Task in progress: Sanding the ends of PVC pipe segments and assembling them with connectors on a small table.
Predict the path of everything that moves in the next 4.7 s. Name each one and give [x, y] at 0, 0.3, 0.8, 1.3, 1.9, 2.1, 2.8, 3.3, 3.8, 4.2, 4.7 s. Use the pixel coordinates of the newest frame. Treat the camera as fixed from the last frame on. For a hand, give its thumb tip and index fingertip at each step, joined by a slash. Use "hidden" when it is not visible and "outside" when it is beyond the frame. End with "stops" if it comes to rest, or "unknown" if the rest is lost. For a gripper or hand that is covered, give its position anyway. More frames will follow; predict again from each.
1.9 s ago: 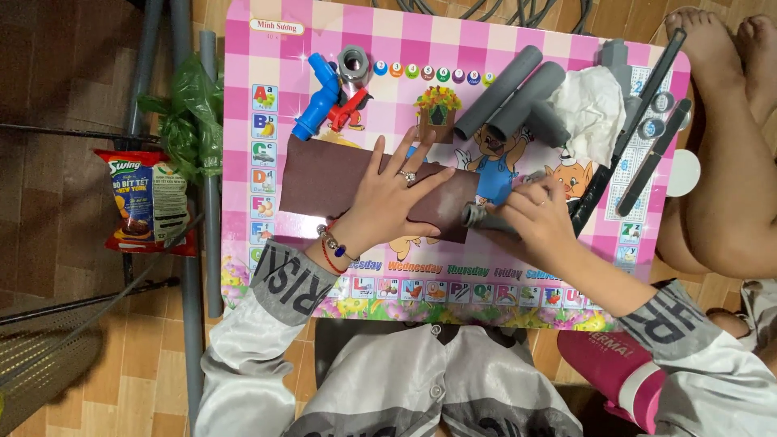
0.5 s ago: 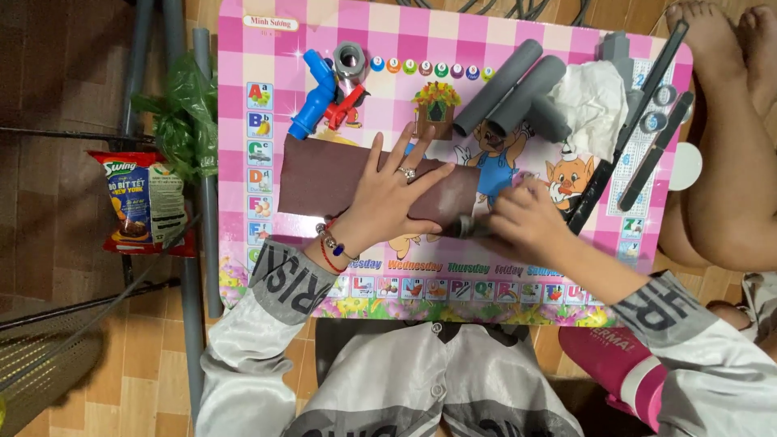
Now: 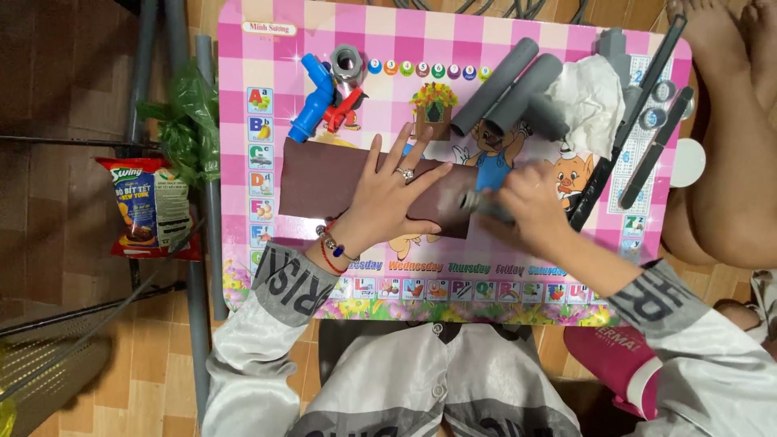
short gray PVC pipe with flared end: [500, 209] [534, 173] [507, 196] [496, 186] [484, 186] [507, 176] [511, 191] [514, 208] [530, 185] [518, 195] [470, 191]
left hand: [435, 231]/[452, 163] [437, 237]/[452, 168] [436, 225]/[441, 159] [436, 237]/[441, 162] [436, 238]/[441, 161] [436, 238]/[441, 161] [436, 237]/[442, 155] [421, 188]/[401, 189] [436, 189]/[444, 160] [438, 228]/[439, 155] [435, 230]/[437, 152]
right hand: [474, 210]/[492, 194] [519, 162]/[525, 150] [528, 168]/[496, 177] [478, 195]/[476, 167] [471, 200]/[459, 179] [506, 185]/[492, 169] [514, 216]/[514, 172] [509, 209]/[513, 184] [547, 187]/[514, 175] [514, 210]/[495, 183] [449, 194]/[459, 180]

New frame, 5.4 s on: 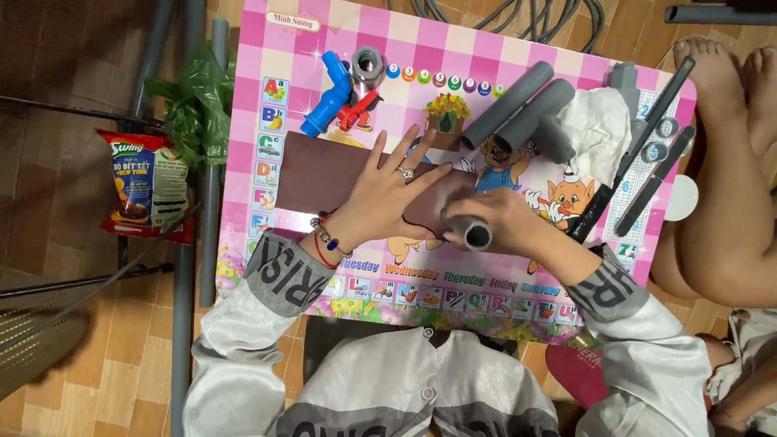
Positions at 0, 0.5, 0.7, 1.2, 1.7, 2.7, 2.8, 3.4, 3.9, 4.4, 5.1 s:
short gray PVC pipe with flared end: [467, 228] [531, 169] [528, 168] [486, 203] [468, 234] [493, 191] [472, 225] [548, 163] [568, 169] [470, 210] [472, 229]
right hand: [445, 235]/[449, 216] [551, 155]/[522, 153] [545, 152]/[517, 152] [459, 193]/[473, 207] [430, 229]/[452, 245] [458, 180]/[471, 197] [439, 224]/[457, 237] [554, 139]/[561, 161] [633, 119]/[593, 140] [441, 220]/[455, 193] [456, 259]/[460, 258]

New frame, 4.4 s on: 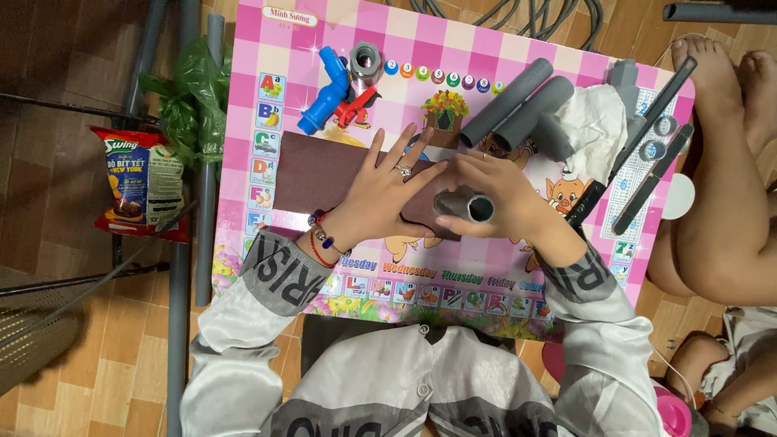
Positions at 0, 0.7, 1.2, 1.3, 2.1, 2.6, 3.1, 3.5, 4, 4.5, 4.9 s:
short gray PVC pipe with flared end: [465, 206] [467, 225] [464, 260] [505, 214] [506, 197] [495, 214] [478, 221] [401, 201] [422, 206] stops
small gray PVC ring: [652, 151] [652, 151] [652, 151] [652, 151] [652, 151] [652, 151] [652, 151] [652, 151] [652, 151] [654, 158] [668, 148]
left hand: [430, 236]/[446, 162] [429, 236]/[448, 163] [426, 235]/[447, 161] [429, 237]/[444, 161] [429, 238]/[444, 159] [430, 238]/[443, 162] [454, 225]/[458, 188] [383, 154]/[433, 169] [413, 176]/[444, 166] [431, 201]/[454, 182] [424, 189]/[451, 169]
right hand: [435, 217]/[450, 189] [451, 255]/[455, 255] [454, 305]/[454, 298] [507, 261]/[492, 239] [506, 216]/[501, 205] [515, 250]/[499, 229] [494, 254]/[489, 252] [633, 155]/[617, 164] [661, 158]/[673, 159] [656, 166]/[661, 159] [644, 156]/[674, 134]

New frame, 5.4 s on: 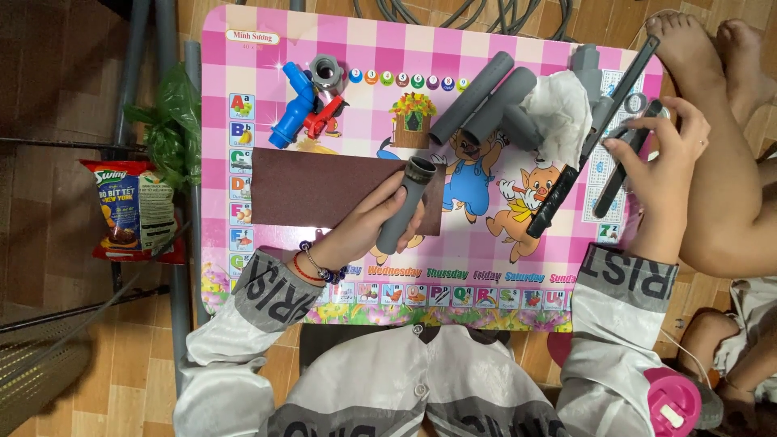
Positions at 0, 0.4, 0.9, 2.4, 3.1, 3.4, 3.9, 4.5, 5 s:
short gray PVC pipe with flared end: [406, 205] [404, 206] [414, 216] [445, 207] [445, 209] [457, 204] [452, 215] [453, 219] [452, 228]
black nail file: [628, 159] [628, 159] [646, 156] [543, 152] [479, 210] [467, 220] [505, 189] [515, 188] [497, 194]
left hand: [402, 193]/[427, 171] [400, 192]/[427, 172] [420, 217]/[442, 200] [469, 237]/[458, 218] [451, 218]/[459, 185] [456, 223]/[458, 184] [452, 223]/[451, 186] [456, 230]/[455, 188] [449, 219]/[464, 196]
right hand: [606, 144]/[629, 128] [612, 156]/[625, 127] [656, 136]/[654, 133] [552, 145]/[552, 149] [520, 195]/[524, 184] [511, 203]/[510, 194] [553, 178]/[555, 170] [565, 175]/[568, 173] [551, 192]/[548, 188]

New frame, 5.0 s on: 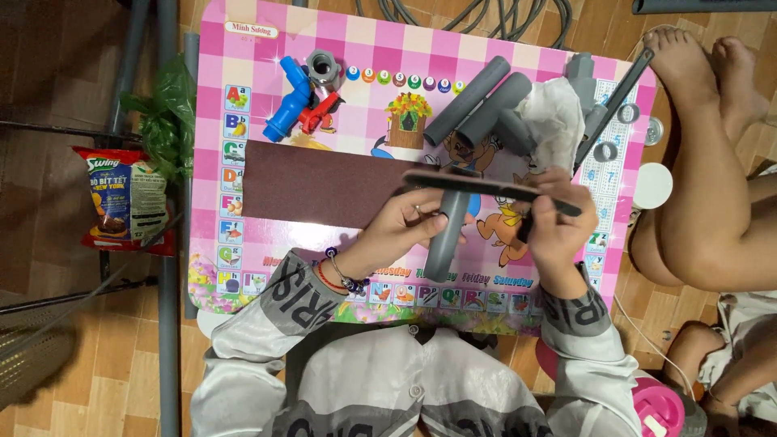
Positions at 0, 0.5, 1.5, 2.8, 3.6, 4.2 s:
short gray PVC pipe with flared end: [448, 226] [447, 219] [431, 190] [447, 209] [435, 191] [442, 194]
black nail file: [493, 189] [487, 198] [494, 225] [536, 210] [593, 163] [509, 196]
left hand: [445, 217]/[461, 195] [453, 228]/[451, 192] [436, 216]/[437, 197] [447, 213]/[460, 205] [433, 216]/[435, 195] [439, 203]/[451, 198]
right hand: [546, 193]/[544, 190] [530, 210]/[537, 203] [541, 206]/[537, 208] [547, 216]/[540, 202] [662, 167]/[647, 161] [573, 186]/[556, 182]

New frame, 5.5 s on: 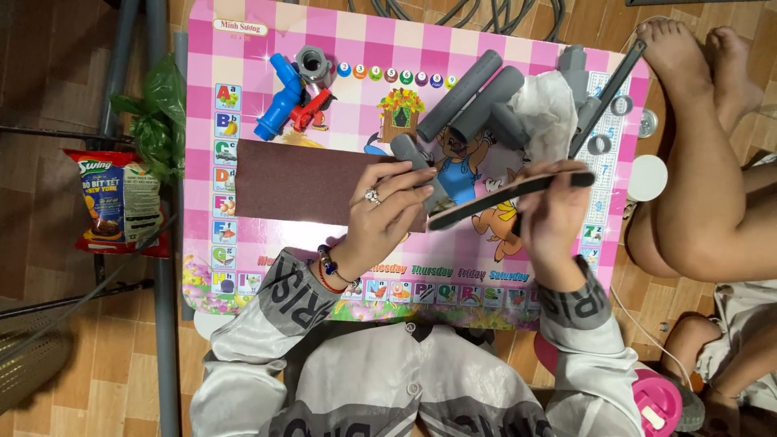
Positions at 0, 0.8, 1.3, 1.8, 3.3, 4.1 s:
short gray PVC pipe with flared end: [421, 176] [437, 193] [438, 194] [442, 208] [434, 193] [437, 189]
black nail file: [511, 194] [560, 185] [486, 203] [583, 133] [513, 192] [503, 205]
left hand: [423, 191]/[435, 188] [438, 202]/[441, 184] [441, 203]/[449, 178] [440, 217]/[456, 193] [439, 198]/[454, 190] [440, 201]/[451, 191]
right hand: [568, 174]/[555, 173] [623, 163]/[603, 157] [539, 181]/[534, 179] [630, 150]/[617, 140] [563, 164]/[556, 163] [555, 180]/[544, 178]

